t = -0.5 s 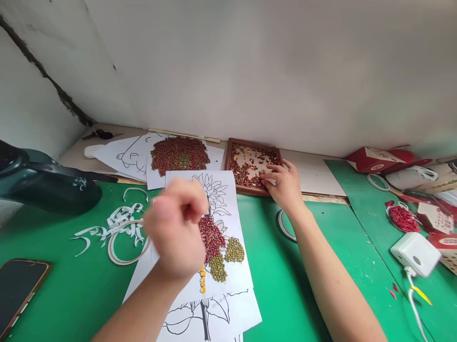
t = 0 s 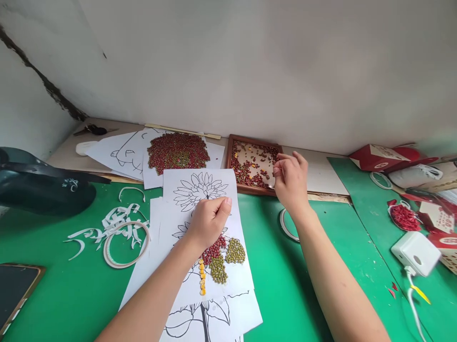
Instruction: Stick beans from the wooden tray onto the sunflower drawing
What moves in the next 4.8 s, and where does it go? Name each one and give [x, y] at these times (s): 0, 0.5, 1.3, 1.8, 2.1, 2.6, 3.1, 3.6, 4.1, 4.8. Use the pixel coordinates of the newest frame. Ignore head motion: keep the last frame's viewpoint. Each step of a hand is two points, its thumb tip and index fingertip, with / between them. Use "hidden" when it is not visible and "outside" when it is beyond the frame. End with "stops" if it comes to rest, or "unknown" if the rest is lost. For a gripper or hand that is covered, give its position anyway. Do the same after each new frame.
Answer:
small red bean: [275, 167] [232, 239] [224, 243] [224, 243] [222, 242] hidden hidden hidden hidden hidden
right hand: [279, 167]/[271, 169] [238, 240]/[231, 244] [230, 247]/[224, 245] [232, 252]/[223, 250] [230, 251]/[221, 247] [229, 251]/[221, 246] [222, 256]/[216, 234] [226, 252]/[218, 240] [230, 251]/[222, 245] [231, 248]/[222, 243]

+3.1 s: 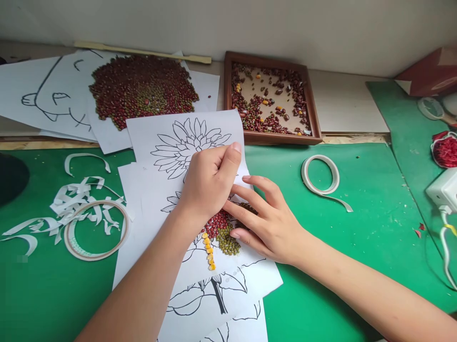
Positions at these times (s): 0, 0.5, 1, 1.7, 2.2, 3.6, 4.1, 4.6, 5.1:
left hand: [253, 138]/[222, 177] [253, 139]/[222, 177] [253, 140]/[222, 177] [251, 139]/[222, 177] [252, 139]/[222, 177] [246, 139]/[224, 176] [239, 143]/[222, 175] stops
right hand: [233, 229]/[222, 203] [239, 224]/[226, 210] [244, 222]/[232, 216] [244, 218]/[232, 213] [244, 219]/[231, 215] [243, 229]/[229, 212] unknown

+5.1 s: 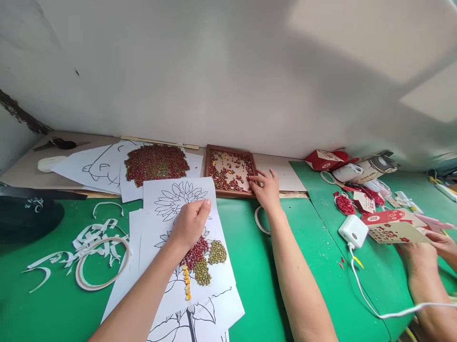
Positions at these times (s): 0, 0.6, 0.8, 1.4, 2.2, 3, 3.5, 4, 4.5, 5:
small red bean: hidden [262, 170] [219, 232] [211, 233] [224, 213] [225, 214] [230, 212] [225, 216] [224, 218] [225, 227]
left hand: [210, 200]/[199, 217] [209, 199]/[199, 217] [209, 199]/[199, 217] [209, 199]/[200, 219] [220, 216]/[217, 222] [222, 218]/[219, 222] [220, 216]/[219, 213] stops
right hand: [253, 180]/[248, 178] [264, 174]/[260, 173] [229, 228]/[221, 230] [218, 234]/[212, 238] [227, 215]/[222, 216] [226, 216]/[222, 217] [233, 212]/[230, 211] [228, 218]/[226, 216] [225, 218]/[228, 209] [229, 227]/[224, 216]

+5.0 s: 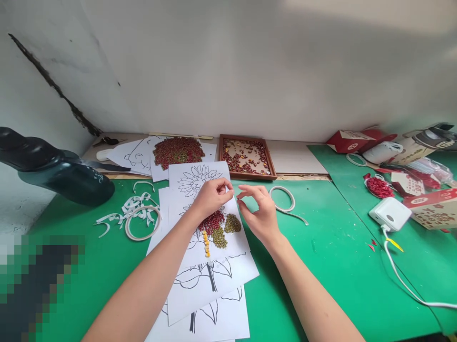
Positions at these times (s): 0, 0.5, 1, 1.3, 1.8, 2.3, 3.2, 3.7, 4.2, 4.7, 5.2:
small red bean: hidden hidden hidden hidden hidden hidden hidden [269, 146] [228, 210] [224, 217] [224, 220]
left hand: [233, 193]/[231, 193] [231, 187]/[231, 192] [230, 188]/[227, 194] [228, 189]/[227, 195] [229, 185]/[230, 189] stops
right hand: [242, 200]/[236, 188] [232, 215]/[219, 195] [233, 216]/[218, 195] [233, 215]/[220, 195] [268, 180]/[266, 171] [256, 162]/[254, 161] [254, 162]/[252, 164] [269, 150]/[267, 151] [234, 209]/[230, 212] [229, 217]/[225, 219] [229, 220]/[224, 223]

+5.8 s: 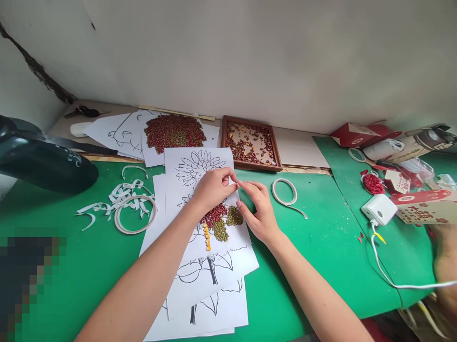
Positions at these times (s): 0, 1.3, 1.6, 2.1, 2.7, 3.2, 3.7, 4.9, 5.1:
left hand: [238, 185]/[234, 184] [223, 185]/[230, 175] [223, 185]/[230, 177] stops
right hand: [239, 201]/[237, 182] [248, 209]/[232, 206] [242, 214]/[225, 214] [244, 215]/[224, 207] [243, 212]/[227, 203] [243, 207]/[238, 192] [266, 145]/[289, 124] [273, 141]/[297, 118] [271, 141]/[292, 121]

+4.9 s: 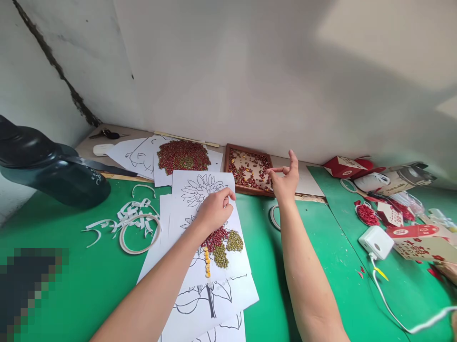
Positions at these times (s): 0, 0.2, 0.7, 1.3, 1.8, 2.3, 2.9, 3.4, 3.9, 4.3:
small red bean: [268, 171] [267, 172] [271, 172] [227, 233] [228, 234] [230, 233] [230, 234] [229, 234] [228, 236] hidden
left hand: [226, 208]/[233, 203] [226, 208]/[233, 203] [226, 207]/[233, 203] [225, 207]/[232, 202] [225, 207]/[232, 202] [226, 207]/[232, 202] [226, 207]/[233, 202] [226, 207]/[232, 202] [226, 199]/[228, 194] [225, 201]/[228, 195]
right hand: [271, 170]/[292, 151] [270, 170]/[288, 154] [278, 171]/[290, 153] [231, 231]/[239, 217] [230, 233]/[232, 214] [233, 231]/[234, 217] [235, 232]/[232, 227] [235, 233]/[230, 233] [235, 233]/[230, 236] [240, 228]/[236, 229]

